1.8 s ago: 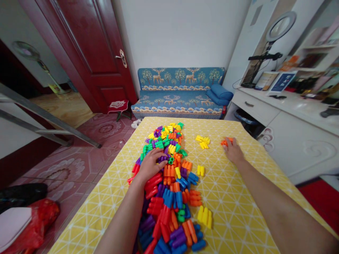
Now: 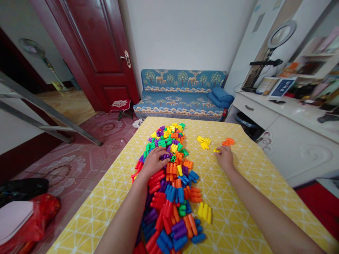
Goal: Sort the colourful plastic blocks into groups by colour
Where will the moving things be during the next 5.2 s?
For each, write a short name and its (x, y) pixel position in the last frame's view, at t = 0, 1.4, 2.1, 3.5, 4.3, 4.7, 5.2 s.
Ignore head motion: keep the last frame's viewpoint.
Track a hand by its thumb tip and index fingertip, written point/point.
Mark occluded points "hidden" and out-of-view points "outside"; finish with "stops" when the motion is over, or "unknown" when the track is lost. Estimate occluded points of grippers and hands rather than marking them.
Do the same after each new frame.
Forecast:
yellow plastic block: (217, 150) (213, 145) stops
orange plastic block: (188, 164) (190, 169) (192, 170) (235, 153) (240, 147) stops
left hand: (169, 160)/(170, 155) (169, 160)/(170, 156) (170, 159)/(171, 153) (176, 171)/(177, 162) stops
right hand: (216, 153)/(216, 150) (191, 174)/(189, 163) (197, 166)/(197, 165) (228, 157)/(233, 154) (217, 163)/(222, 157) (186, 171)/(185, 159) (185, 170)/(183, 162)

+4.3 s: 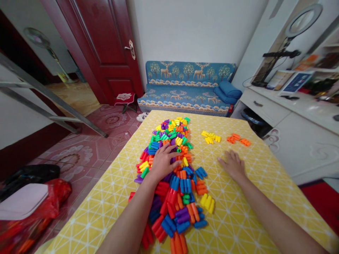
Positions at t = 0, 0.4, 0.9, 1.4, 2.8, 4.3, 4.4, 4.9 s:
orange plastic block: hidden (185, 157) (191, 160) (235, 153) (241, 142) stops
blue plastic block: (201, 173) (201, 173) (201, 173) (201, 173) (199, 171) (254, 160) (253, 160) (257, 161)
right hand: (220, 157)/(226, 152) (190, 164)/(189, 152) (189, 162)/(187, 155) (236, 157)/(240, 152) (202, 172)/(199, 160) (250, 159)/(254, 157) (251, 159)/(255, 157) (208, 163)/(206, 159)

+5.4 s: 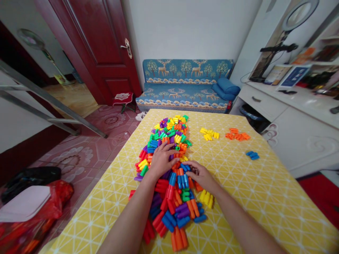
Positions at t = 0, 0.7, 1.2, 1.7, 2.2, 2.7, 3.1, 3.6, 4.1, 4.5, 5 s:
blue plastic block: (186, 168) (236, 160) (225, 147) (227, 145) (228, 143) (241, 150) (249, 151) stops
blue plastic block: (183, 181) (183, 181) (183, 181) (183, 181) (183, 181) (183, 181) (183, 181) (183, 181) (180, 160) hidden hidden
orange plastic block: hidden hidden hidden hidden hidden hidden hidden hidden (185, 167) (205, 153) (215, 156)
left hand: (178, 159)/(179, 152) (178, 159)/(179, 153) (178, 159)/(179, 153) (178, 159)/(179, 153) (178, 159)/(179, 153) (178, 159)/(179, 153) (177, 159)/(179, 153) (178, 159)/(179, 152) (179, 158)/(181, 149) (172, 151)/(176, 148) (173, 152)/(175, 150)
right hand: (187, 172)/(183, 164) (239, 160)/(243, 160) (223, 156)/(225, 150) (239, 145)/(239, 145) (230, 141)/(231, 145) (240, 150)/(240, 147) (228, 153)/(226, 147) (181, 189)/(178, 171) (182, 165)/(181, 167) (208, 153)/(206, 151) (214, 158)/(216, 151)

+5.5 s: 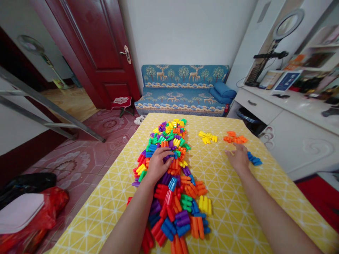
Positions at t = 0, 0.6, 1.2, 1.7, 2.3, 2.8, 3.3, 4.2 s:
orange plastic block: (191, 190) (191, 190) (192, 169) (184, 163) (204, 148) (229, 144) stops
yellow plastic block: hidden hidden hidden hidden (183, 160) (183, 160) (182, 159) (214, 140)
left hand: (172, 157)/(175, 154) (172, 157)/(175, 155) (174, 158)/(177, 155) (175, 164)/(178, 153) stops
right hand: (226, 150)/(231, 143) (193, 195)/(187, 172) (187, 172)/(185, 164) (181, 165)/(178, 155) (209, 148)/(209, 148) (216, 153)/(217, 151) (185, 163)/(181, 156) (215, 144)/(216, 142)

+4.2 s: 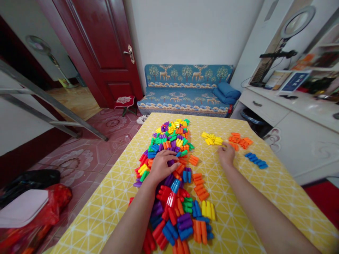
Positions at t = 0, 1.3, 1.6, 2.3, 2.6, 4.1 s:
yellow plastic block: (218, 142) (212, 135) stops
left hand: (179, 163)/(180, 161) (179, 163)/(180, 162) (179, 164)/(180, 162) (178, 163)/(179, 160) (179, 163)/(178, 162) (172, 153)/(168, 144)
right hand: (219, 146)/(220, 143) (205, 145)/(205, 139) (204, 148)/(204, 142) (181, 154)/(180, 146) (181, 146)/(182, 144) (179, 150)/(175, 143)

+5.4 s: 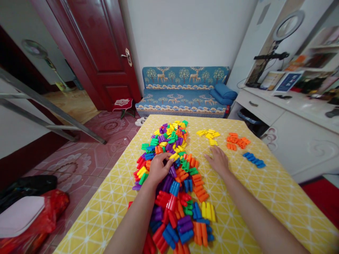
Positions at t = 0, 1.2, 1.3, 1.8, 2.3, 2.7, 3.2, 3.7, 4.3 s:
yellow plastic block: (174, 157) (205, 144) (215, 144) (213, 139) stops
green plastic block: (186, 166) (186, 166) (186, 166) (186, 166) (186, 166) (186, 166) (186, 166) (190, 167) (191, 160)
left hand: (173, 158)/(173, 158) (175, 159)/(176, 159) (174, 159)/(176, 159) (174, 159)/(176, 159) (161, 152)/(174, 160) (147, 128)/(149, 131) (158, 147)/(157, 142) (190, 172)/(196, 165) (189, 164)/(190, 155)
right hand: (207, 154)/(209, 149) (206, 144)/(208, 144) (214, 142)/(216, 142) (213, 144)/(216, 142) (198, 157)/(196, 157) (199, 158)/(196, 157) (199, 158)/(196, 157) (199, 158)/(196, 157) (196, 163)/(195, 152)

